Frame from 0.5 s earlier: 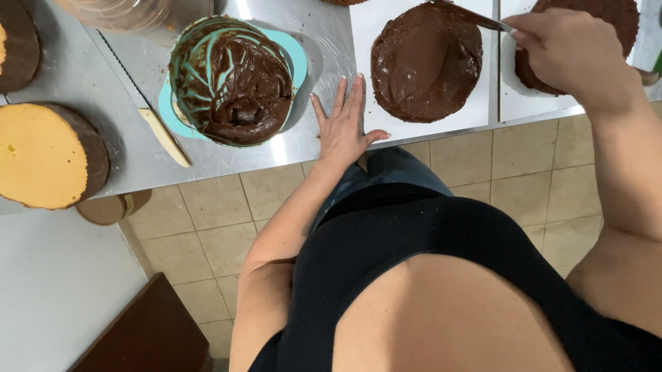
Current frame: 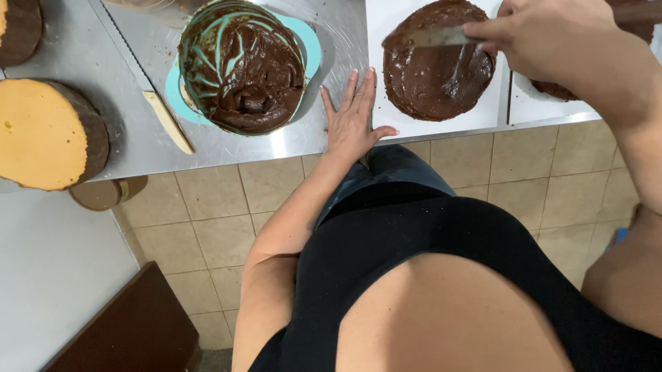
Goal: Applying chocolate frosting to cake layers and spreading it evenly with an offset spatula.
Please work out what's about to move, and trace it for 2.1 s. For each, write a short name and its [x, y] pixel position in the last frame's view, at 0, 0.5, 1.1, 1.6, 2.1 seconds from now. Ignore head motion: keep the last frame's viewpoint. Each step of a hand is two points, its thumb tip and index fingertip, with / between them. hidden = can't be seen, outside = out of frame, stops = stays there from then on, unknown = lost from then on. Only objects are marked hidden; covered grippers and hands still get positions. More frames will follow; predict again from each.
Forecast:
metal offset spatula: [460, 35] [507, 75] [470, 75] [529, 80] [461, 129]
right hand: [493, 36]/[480, 31] [546, 78]/[525, 63] [508, 74]/[475, 62] [582, 70]/[553, 63] [477, 144]/[471, 126]

